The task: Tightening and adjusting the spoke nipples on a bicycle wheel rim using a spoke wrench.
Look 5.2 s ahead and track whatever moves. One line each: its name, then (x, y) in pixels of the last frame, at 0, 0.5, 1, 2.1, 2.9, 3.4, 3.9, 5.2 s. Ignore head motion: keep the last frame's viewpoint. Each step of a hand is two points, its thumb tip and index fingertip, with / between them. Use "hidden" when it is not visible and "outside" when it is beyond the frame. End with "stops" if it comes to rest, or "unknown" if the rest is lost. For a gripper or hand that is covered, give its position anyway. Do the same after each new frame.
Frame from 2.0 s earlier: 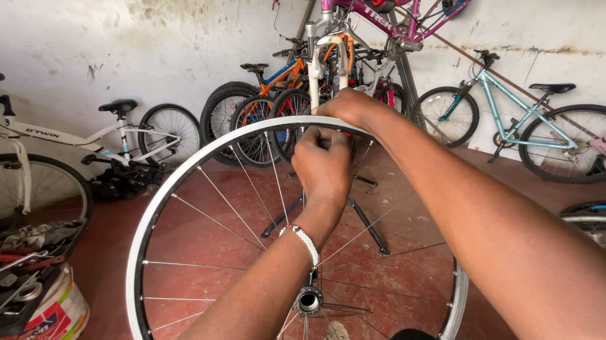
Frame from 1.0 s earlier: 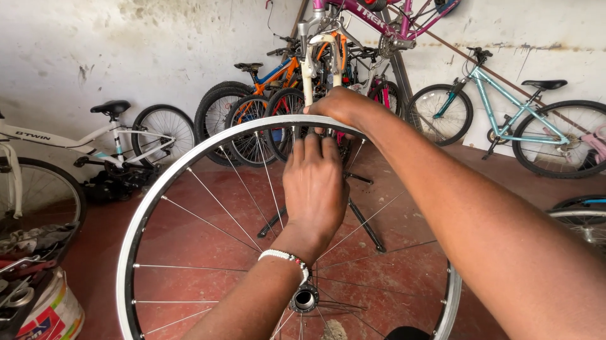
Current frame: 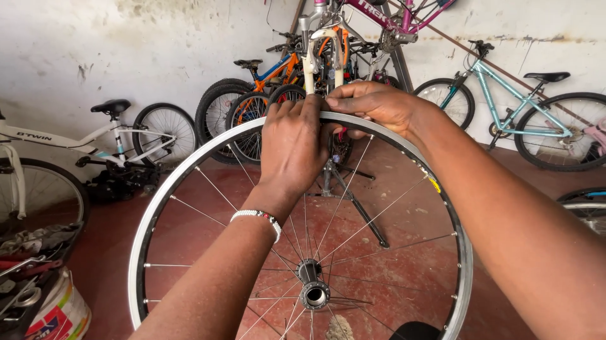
silver-rimmed spoked bicycle wheel without tire: (311, 281) (310, 280) (311, 279) (310, 279) (314, 279) (296, 269) (310, 284) (312, 280)
left hand: (334, 128)/(318, 114) (338, 128)/(315, 103) (337, 127)/(314, 102) (337, 130)/(317, 104) (283, 128)/(276, 112) (336, 111)/(339, 99) (373, 130)/(356, 127) (345, 132)/(350, 143)
right hand: (332, 103)/(330, 106) (347, 115)/(335, 111) (348, 114)/(336, 109) (322, 95)/(325, 88) (338, 102)/(333, 98) (367, 105)/(365, 111) (377, 90)/(372, 103) (318, 113)/(333, 108)

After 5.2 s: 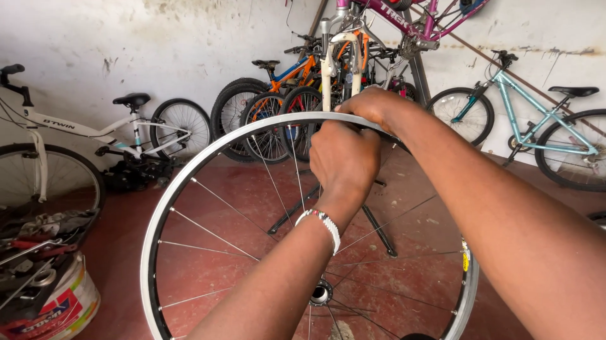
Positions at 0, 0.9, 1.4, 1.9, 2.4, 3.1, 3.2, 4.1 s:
left hand: (358, 135)/(363, 146) (366, 139)/(359, 145) (359, 144)/(364, 145) (352, 140)/(356, 148) (358, 143)/(364, 145) (339, 153)/(327, 141) (348, 164)/(326, 135) (356, 137)/(346, 113)
right hand: (330, 115)/(345, 111) (329, 122)/(346, 113) (327, 122)/(345, 113) (327, 121)/(346, 114) (333, 120)/(338, 129) (336, 122)/(343, 131) (337, 121)/(342, 129) (350, 96)/(361, 110)

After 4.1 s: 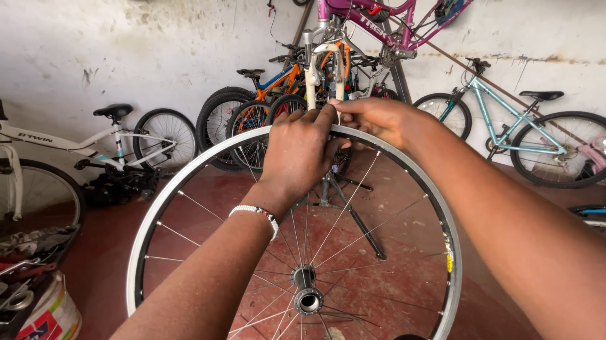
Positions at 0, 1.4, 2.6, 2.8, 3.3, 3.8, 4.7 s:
left hand: (341, 144)/(330, 120) (338, 140)/(327, 125) (283, 152)/(278, 165) (275, 144)/(288, 154) (280, 144)/(282, 152) (272, 139)/(280, 149) (283, 146)/(281, 152)
right hand: (334, 103)/(346, 117) (355, 119)/(346, 121) (303, 105)/(314, 119) (305, 105)/(314, 119) (301, 110)/(309, 123) stops

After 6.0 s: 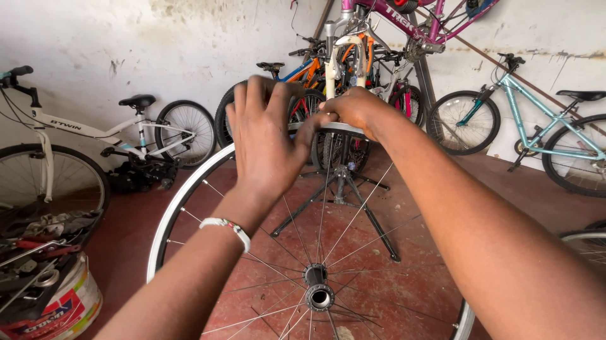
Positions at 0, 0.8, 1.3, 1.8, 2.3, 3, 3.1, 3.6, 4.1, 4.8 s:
silver-rimmed spoked bicycle wheel without tire: (317, 285) (319, 283) (325, 284) (324, 286) (322, 286) (312, 293) (311, 297) (328, 282) (320, 285) (317, 286)
left hand: (321, 115)/(300, 91) (311, 139)/(308, 125) (312, 134)/(287, 59) (313, 137)/(289, 73) (287, 144)/(270, 131) (271, 133)/(248, 149) (311, 127)/(294, 138) (395, 132)/(374, 122) (364, 129)/(345, 85) (355, 139)/(352, 150)
right hand: (323, 105)/(330, 117) (330, 105)/(338, 119) (318, 124)/(300, 119) (308, 121)/(295, 121) (330, 106)/(323, 108) (383, 153)/(381, 156) (406, 183)/(407, 185) (443, 104)/(443, 121) (333, 86)/(347, 96) (326, 95)/(333, 109)

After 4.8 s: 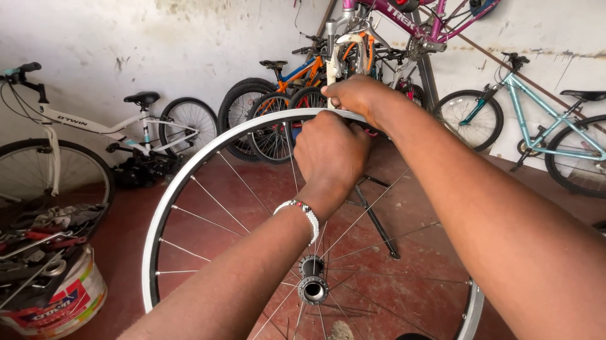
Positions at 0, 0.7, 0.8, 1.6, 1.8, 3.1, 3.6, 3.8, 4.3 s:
left hand: (351, 132)/(348, 143) (351, 133)/(353, 140) (352, 132)/(355, 141) (323, 126)/(328, 136) (312, 126)/(317, 135) (321, 127)/(333, 130) (322, 129)/(327, 132) (325, 128)/(331, 136) (325, 129)/(328, 138)
right hand: (324, 90)/(331, 104) (320, 95)/(329, 105) (317, 99)/(328, 106) (325, 104)/(335, 108) (326, 101)/(335, 104) (330, 103)/(336, 107) stops

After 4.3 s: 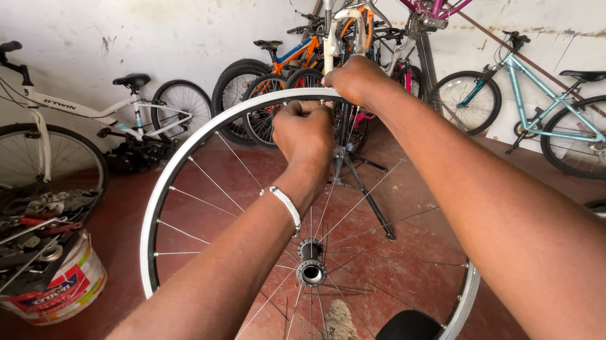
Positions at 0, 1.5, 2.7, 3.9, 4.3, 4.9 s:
left hand: (324, 107)/(327, 116) (333, 104)/(319, 81) (324, 99)/(297, 71) (326, 102)/(299, 75) (324, 102)/(301, 76) (310, 94)/(288, 103)
right hand: (328, 82)/(335, 86) (330, 59)/(336, 87) (338, 89)/(320, 89) (367, 53)/(366, 56) (346, 57)/(351, 63) (381, 67)/(384, 69)

